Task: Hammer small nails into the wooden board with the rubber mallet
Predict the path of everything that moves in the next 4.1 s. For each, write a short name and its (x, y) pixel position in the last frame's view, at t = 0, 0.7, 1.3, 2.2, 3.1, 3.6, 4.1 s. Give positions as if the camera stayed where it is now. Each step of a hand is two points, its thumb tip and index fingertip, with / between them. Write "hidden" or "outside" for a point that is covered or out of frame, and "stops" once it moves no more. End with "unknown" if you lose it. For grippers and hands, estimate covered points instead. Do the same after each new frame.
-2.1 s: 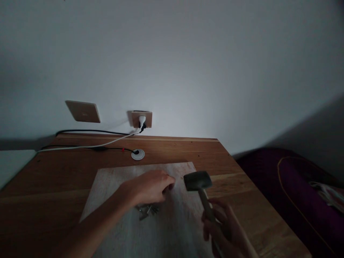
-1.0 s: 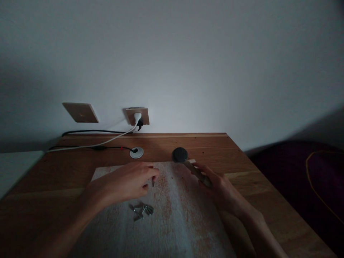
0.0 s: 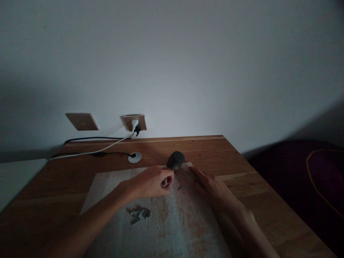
rubber mallet: (186, 170) (187, 170) (187, 169) (187, 169) (187, 169) (207, 177) (205, 197)
small metal nail: (181, 188) (179, 190) (178, 181) hidden (180, 178) stops
left hand: (165, 188)/(169, 187) (174, 191)/(176, 193) (176, 180)/(179, 181) (178, 178)/(179, 180) (178, 179)/(178, 179) (176, 181)/(177, 179) (179, 182)/(179, 176)
right hand: (197, 182)/(187, 167) (197, 182)/(188, 170) (197, 182)/(188, 172) (197, 181)/(190, 175) (197, 182)/(188, 170) (208, 196)/(205, 194) (201, 219)/(205, 209)

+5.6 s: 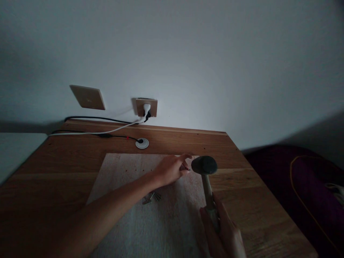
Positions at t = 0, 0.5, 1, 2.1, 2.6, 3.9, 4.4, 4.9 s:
rubber mallet: (207, 186) (211, 186) (205, 178) (211, 182) (204, 181) (207, 185) (204, 185) (201, 185)
left hand: (187, 173)/(193, 160) (185, 170)/(191, 160) (181, 166)/(188, 157) (186, 171)/(189, 158) stops
right hand: (204, 204)/(208, 196) (208, 207)/(207, 195) (203, 194)/(201, 185) (206, 205)/(206, 191) (203, 201)/(206, 188) (204, 207)/(209, 192) unknown

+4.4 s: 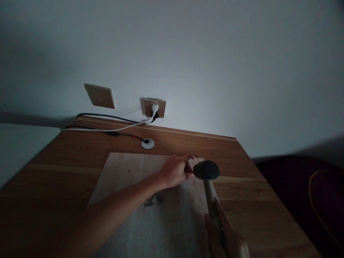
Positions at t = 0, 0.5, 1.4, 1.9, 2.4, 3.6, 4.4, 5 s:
left hand: (189, 175)/(197, 161) (189, 174)/(198, 161) (190, 175)/(198, 161) (191, 174)/(198, 162) (190, 175)/(198, 161) (190, 174)/(198, 162) (166, 195)/(164, 202) (161, 203)/(164, 209)

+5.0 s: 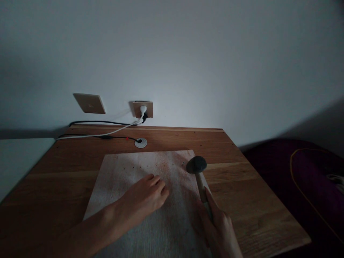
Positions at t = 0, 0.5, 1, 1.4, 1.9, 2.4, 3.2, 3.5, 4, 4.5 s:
rubber mallet: (200, 183) (200, 184) (200, 183) (200, 183) (200, 182) (201, 181) (187, 178) stops
left hand: (156, 193)/(159, 198) (174, 164)/(176, 165) (173, 162)/(175, 163) (172, 162)/(175, 164) (171, 165)/(176, 166) (171, 164)/(177, 161) (170, 165)/(178, 154) stops
right hand: (200, 200)/(201, 188) (200, 198)/(200, 189) (201, 199)/(199, 186) (201, 198)/(200, 188) (201, 197)/(202, 188) (199, 197)/(199, 188) (186, 191)/(187, 181) stops

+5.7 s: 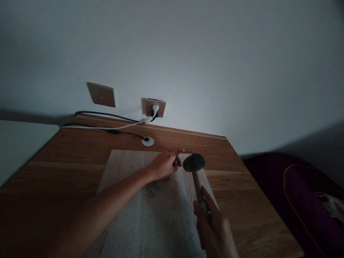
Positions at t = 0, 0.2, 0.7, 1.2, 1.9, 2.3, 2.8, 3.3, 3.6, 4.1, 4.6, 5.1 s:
rubber mallet: (197, 182) (196, 182) (197, 181) (196, 182) (199, 189) (199, 198) (199, 199) (199, 198) (199, 198) (199, 198) (199, 198) (198, 195)
small metal nail: (167, 180) (167, 180) (167, 180) (167, 180) (167, 180) (167, 180) (169, 172) (172, 165) stops
left hand: (177, 167)/(186, 152) (177, 167)/(185, 150) (177, 167)/(185, 148) (177, 166)/(185, 149) (177, 167)/(186, 151) (175, 169)/(185, 155) (166, 181)/(175, 173) (168, 165)/(171, 166) (168, 162)/(173, 165) (168, 163)/(173, 165) (168, 164)/(172, 167) (169, 167)/(174, 162)
right hand: (196, 197)/(197, 187) (194, 196)/(196, 187) (196, 197)/(198, 186) (195, 197)/(196, 188) (198, 206)/(200, 195) (201, 217)/(201, 204) (202, 218)/(201, 205) (203, 218)/(200, 203) (203, 218)/(201, 204) (201, 217)/(199, 203) (204, 217)/(200, 204) (200, 216)/(199, 201)

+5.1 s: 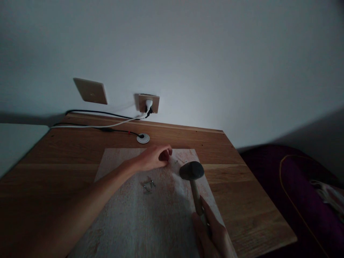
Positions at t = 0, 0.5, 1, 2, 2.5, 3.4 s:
rubber mallet: (195, 190) (184, 178) (184, 178) (186, 176) (183, 178) (182, 178)
left hand: (165, 163)/(169, 159) (166, 165)/(172, 154) (168, 165)/(174, 154) stops
right hand: (196, 210)/(195, 196) (182, 194)/(185, 182) (183, 192)/(184, 181) (184, 194)/(187, 180) (181, 193)/(183, 181) (181, 193)/(183, 181)

